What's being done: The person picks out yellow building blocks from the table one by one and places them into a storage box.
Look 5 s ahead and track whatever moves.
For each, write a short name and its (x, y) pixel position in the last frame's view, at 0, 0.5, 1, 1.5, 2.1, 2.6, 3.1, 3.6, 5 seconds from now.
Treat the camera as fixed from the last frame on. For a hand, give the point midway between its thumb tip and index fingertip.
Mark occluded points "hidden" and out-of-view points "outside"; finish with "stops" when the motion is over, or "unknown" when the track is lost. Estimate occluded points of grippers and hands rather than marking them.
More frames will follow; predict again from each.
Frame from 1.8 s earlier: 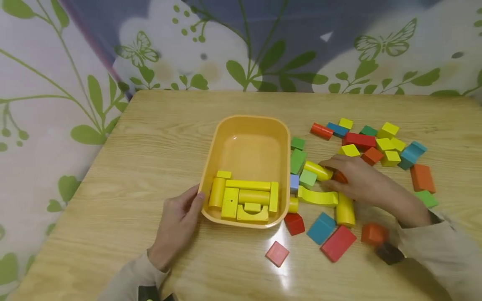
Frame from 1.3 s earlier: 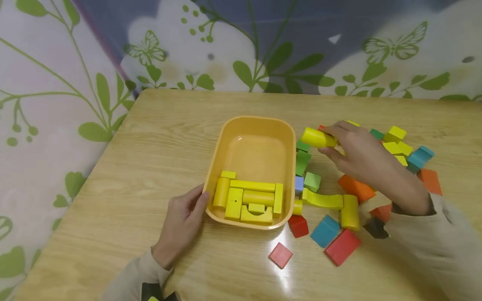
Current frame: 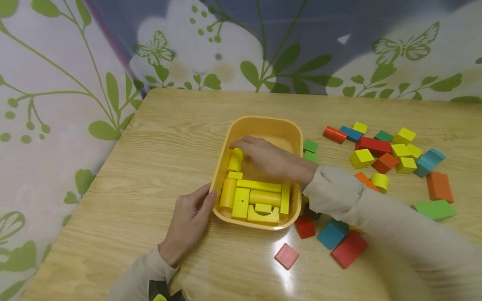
yellow arch block: (335, 200) (335, 200) (295, 185) (270, 176) stops
short yellow cylinder block: (306, 208) (306, 208) (306, 208) (306, 208) (306, 208) (306, 208) (311, 212) (253, 156) (246, 163)
right hand: (239, 153) (317, 181) unknown

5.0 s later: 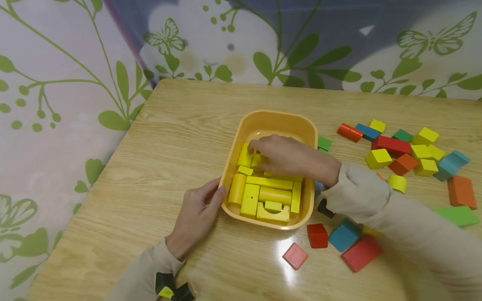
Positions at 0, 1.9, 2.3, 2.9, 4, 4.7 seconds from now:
small flat yellow block: (377, 125) (374, 125) (352, 110) (255, 167) (254, 171) (256, 174)
right hand: (251, 162) (366, 129) (327, 121) (255, 164) (256, 172) (258, 154)

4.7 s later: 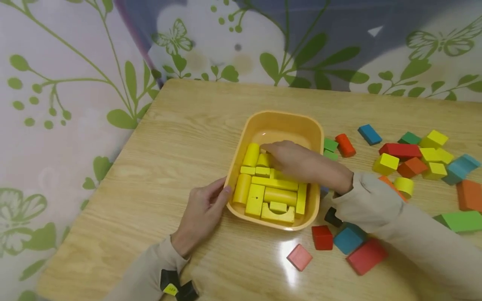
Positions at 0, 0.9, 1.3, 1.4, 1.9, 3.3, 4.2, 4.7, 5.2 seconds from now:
yellow cube block: (386, 164) (386, 164) (386, 164) (386, 164) (386, 164) (288, 147) (266, 153) stops
right hand: (264, 154) (252, 154) (283, 162) (285, 165) (290, 174) (282, 146) (264, 153) stops

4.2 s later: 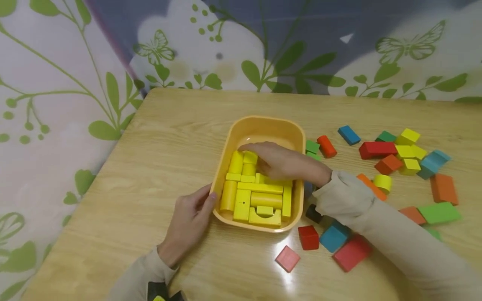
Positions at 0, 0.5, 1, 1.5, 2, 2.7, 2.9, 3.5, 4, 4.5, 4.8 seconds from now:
long yellow cylinder block: (363, 219) (363, 219) (363, 219) (363, 219) (363, 219) (363, 219) (363, 219) (363, 221) (345, 173) (275, 170) (275, 172)
right hand: (248, 157) (248, 157) (249, 157) (249, 157) (318, 129) (401, 152) (391, 154) (354, 230) (333, 180) (272, 166) (272, 167)

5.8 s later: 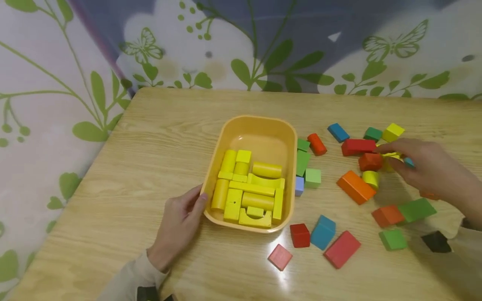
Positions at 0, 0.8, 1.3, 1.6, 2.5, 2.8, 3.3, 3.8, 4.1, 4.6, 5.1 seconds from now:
small yellow rectangular block: (404, 149) (404, 149) (404, 149) (402, 150) (397, 154) (390, 135) (284, 160) (279, 165) stops

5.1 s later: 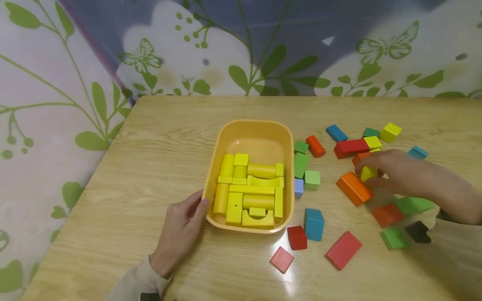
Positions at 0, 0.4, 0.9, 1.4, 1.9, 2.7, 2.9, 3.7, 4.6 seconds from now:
short yellow cylinder block: (369, 173) (302, 148) (259, 157) (254, 157) stops
yellow cube block: (373, 143) (373, 143) (373, 143) (373, 143) (373, 146) (374, 149) (375, 149) (275, 154) (275, 158)
right hand: (353, 177) (297, 155) (254, 152) (255, 155) (324, 128) (367, 151) (367, 150) (270, 155) (355, 150)

